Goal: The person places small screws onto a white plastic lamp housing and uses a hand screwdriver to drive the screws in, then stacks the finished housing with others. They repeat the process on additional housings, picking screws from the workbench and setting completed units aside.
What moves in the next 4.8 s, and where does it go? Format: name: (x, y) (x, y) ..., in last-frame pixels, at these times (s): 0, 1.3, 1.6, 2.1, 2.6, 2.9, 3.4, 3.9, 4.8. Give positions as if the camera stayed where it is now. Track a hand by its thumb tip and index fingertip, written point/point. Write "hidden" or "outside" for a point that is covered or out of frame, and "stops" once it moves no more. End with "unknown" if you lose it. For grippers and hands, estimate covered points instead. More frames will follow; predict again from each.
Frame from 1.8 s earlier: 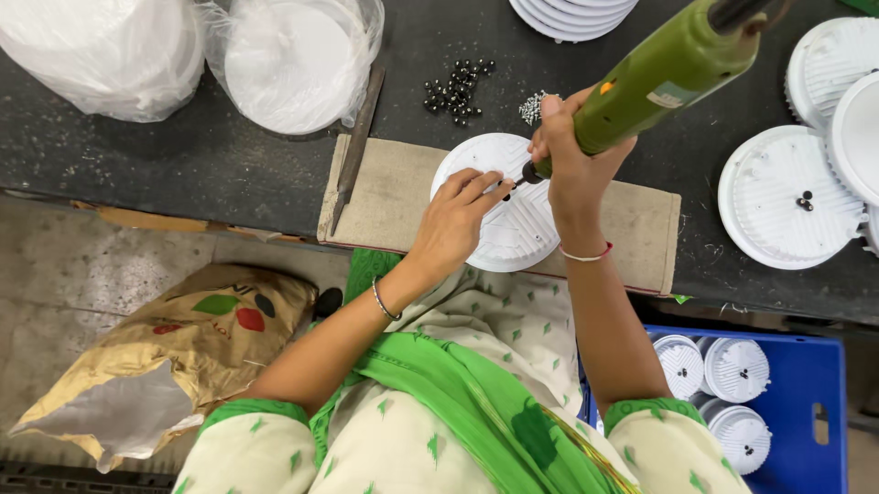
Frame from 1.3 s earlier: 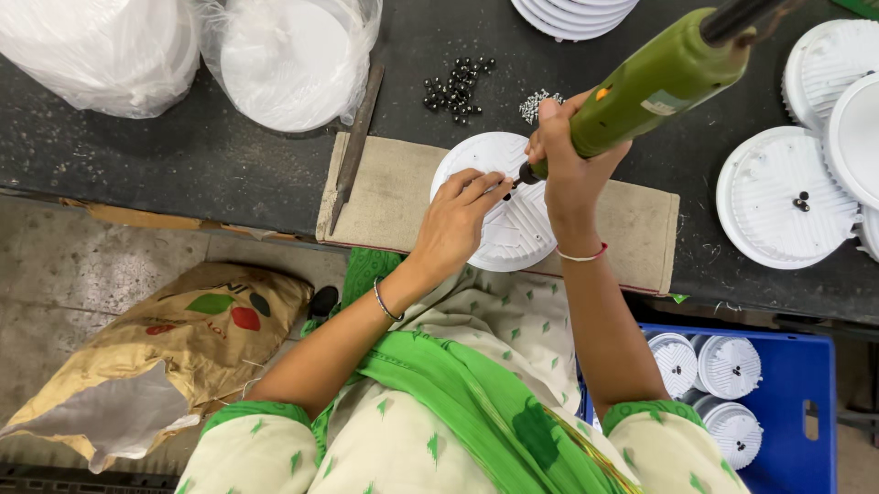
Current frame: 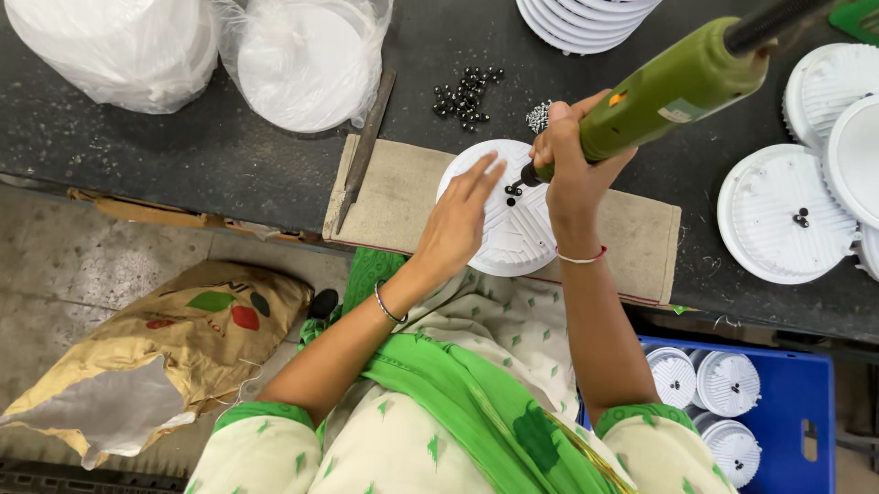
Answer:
green electric screwdriver: (652, 96) (639, 84) (646, 26) stops
white round lamp housing: (504, 207) (507, 208) (507, 208) (563, 172) (541, 210) (523, 204) (529, 204) (522, 199) (522, 197)
left hand: (476, 209)/(504, 165) (451, 214)/(441, 192) (440, 276)/(453, 275) (549, 222)/(553, 201) (478, 251)/(493, 239) (455, 236)/(468, 224) (454, 202)/(439, 164) (458, 195)/(445, 155) (460, 176)/(451, 146)
right hand: (559, 106)/(571, 122) (568, 123)/(561, 116) (575, 162)/(570, 162) (667, 189)/(632, 188) (608, 226)/(606, 210) (574, 233)/(579, 216) (610, 178)/(609, 167) (530, 141)/(528, 105) (562, 121)/(562, 114)

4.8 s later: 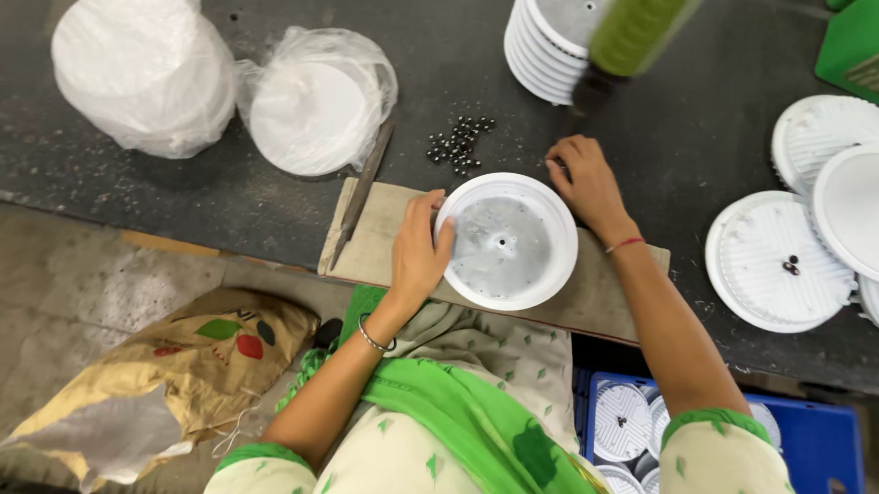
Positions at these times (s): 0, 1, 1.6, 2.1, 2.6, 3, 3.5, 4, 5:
white diffuser disc: hidden (318, 113) (316, 107) (318, 44) (454, 272) (512, 309) (494, 300) (501, 269) (501, 240)
left hand: (448, 219)/(439, 191) (356, 91)/(374, 68) (328, 117)/(345, 70) (282, 27)/(271, 5) (386, 259)/(373, 243) (434, 300)/(449, 279) (422, 290)/(422, 276) (439, 261)/(437, 237) (451, 247)/(452, 213)
right hand: (550, 166)/(550, 160) (594, 254)/(598, 248) (588, 254)/(590, 250) (589, 256)/(591, 250) (510, 303)/(516, 277) (581, 335)/(579, 318) (566, 325)/(571, 307) (565, 283)/(571, 270) (557, 256)/(559, 239)

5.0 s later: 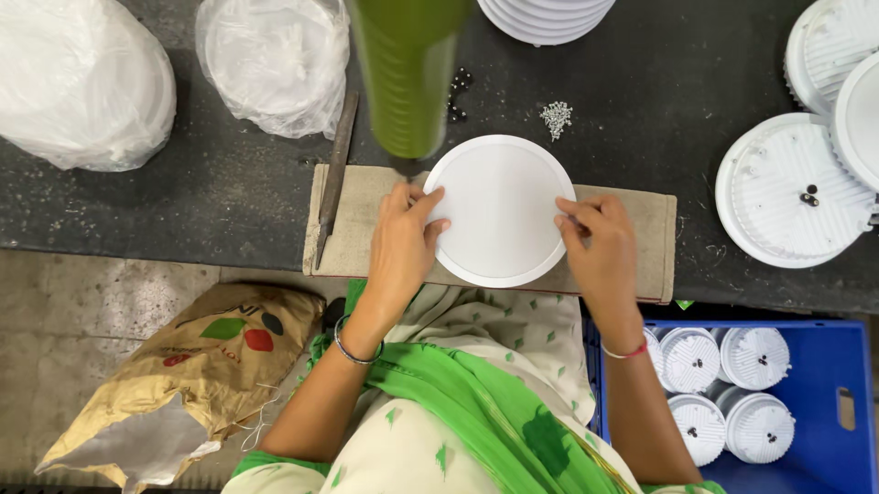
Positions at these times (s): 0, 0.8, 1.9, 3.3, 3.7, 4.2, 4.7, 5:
white round lamp housing: (499, 211) (507, 270) (511, 277) (507, 274) stops
white diffuser disc: (499, 211) (507, 267) hidden hidden hidden hidden hidden hidden
left hand: (445, 225)/(441, 188) (477, 243)/(441, 226) (490, 302)/(506, 278) (484, 296)/(504, 282) (466, 297)/(506, 277) (459, 298)/(507, 276) (443, 301)/(496, 280) (465, 296)/(497, 282)
right hand: (560, 219)/(560, 200) (584, 271)/(581, 242) (537, 285)/(536, 264) (529, 290)/(533, 266) (530, 289)/(534, 264) (530, 291)/(535, 265) (524, 294)/(526, 268) (525, 294)/(527, 268)

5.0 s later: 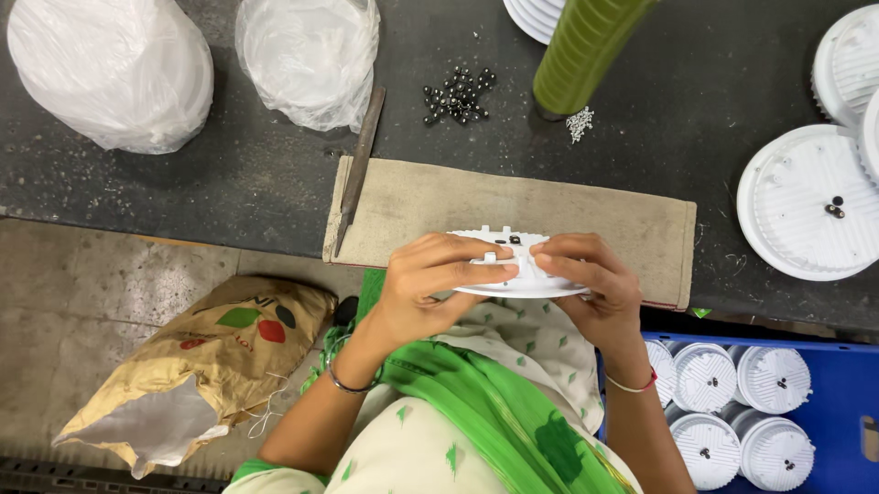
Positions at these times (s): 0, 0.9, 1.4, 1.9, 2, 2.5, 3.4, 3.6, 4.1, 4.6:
white round lamp housing: (514, 262) (514, 259) (513, 261) (495, 226) (497, 227) (525, 241) (480, 252) (481, 249) (441, 228) (461, 222)
left hand: (476, 285)/(509, 270) (500, 286)/(508, 266) (486, 286)/(503, 272) (474, 244)/(475, 221) (479, 245)/(482, 222) (496, 257)/(512, 237) (445, 263)/(458, 257) (445, 256)/(454, 251) (408, 225)/(413, 220) (443, 224)/(445, 214)
right hand: (537, 288)/(539, 260) (535, 284)/(543, 255) (534, 283)/(544, 252) (495, 250)/(570, 208) (498, 244)/(561, 208) (566, 168)/(560, 159) (482, 70)/(479, 62) (586, 122)/(584, 112) (643, 157)/(642, 146) (649, 155)/(647, 146)

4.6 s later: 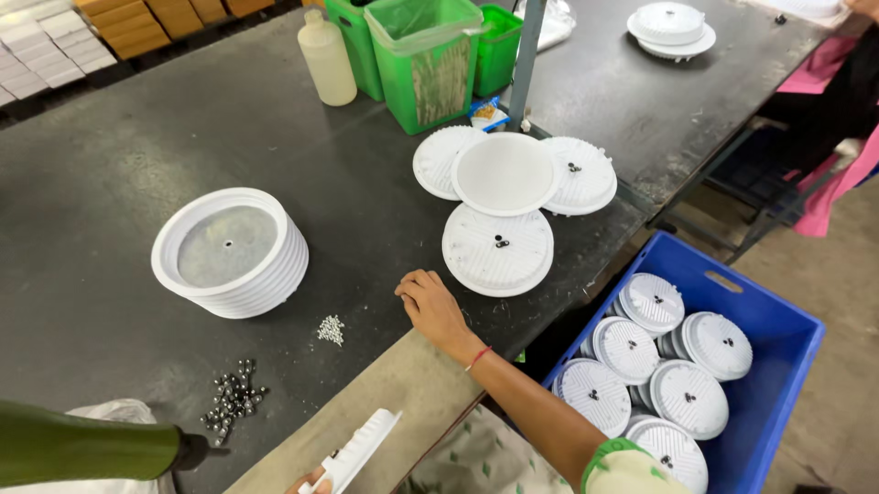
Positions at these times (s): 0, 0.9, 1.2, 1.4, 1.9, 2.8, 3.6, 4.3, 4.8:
green electric screwdriver: (82, 446) (82, 446) (82, 446) (82, 446) (82, 446) (82, 446) (82, 446) (82, 446) (295, 272)
white round lamp housing: (354, 453) (356, 465) (362, 459) (362, 465) (364, 466) outside outside (339, 493) (327, 487)
left hand: (339, 475)/(336, 460) outside/(326, 469) outside/(353, 468) outside/(358, 473) outside/(354, 481) outside/(326, 470) outside/(326, 477) outside/(311, 483) outside/(308, 483)
right hand: (406, 297)/(399, 293) (412, 294)/(404, 291) (402, 298)/(394, 293) (370, 314)/(365, 307) (354, 315)/(357, 313) (383, 475)/(368, 479) (373, 478)/(363, 486) (263, 420)/(231, 362) (150, 410)/(202, 407)

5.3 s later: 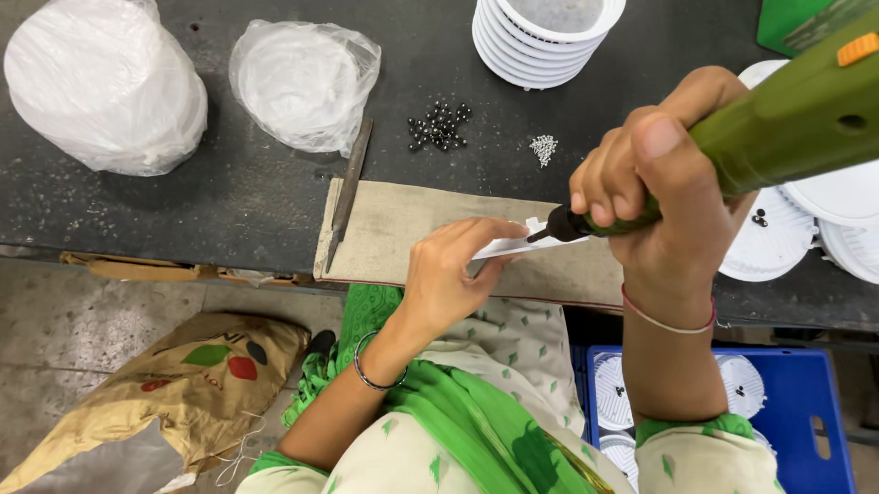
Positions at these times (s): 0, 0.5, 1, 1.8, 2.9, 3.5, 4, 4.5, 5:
green electric screwdriver: (755, 137) (755, 140) (762, 118) (571, 60) stops
white round lamp housing: (519, 242) (515, 241) (517, 231) (495, 230) (491, 273) (520, 271) (523, 271) (520, 268) (514, 274)
small silver screw: hidden hidden hidden hidden hidden hidden hidden (546, 250) (530, 291)
left hand: (509, 252)/(517, 230) (509, 253)/(511, 220) (516, 248)/(510, 175) (463, 249)/(450, 211) (479, 290)/(501, 274) (500, 296)/(523, 275) (491, 295)/(523, 274) (496, 291)/(520, 271) (498, 296)/(518, 260)
right hand: (659, 118)/(662, 162) (645, 126)/(652, 168) (623, 129)/(640, 160) (571, 243)/(550, 223) (503, 287)/(526, 245) (562, 178)/(565, 172) (547, 164)/(547, 159) (558, 252)/(555, 242) (547, 299)/(539, 283)

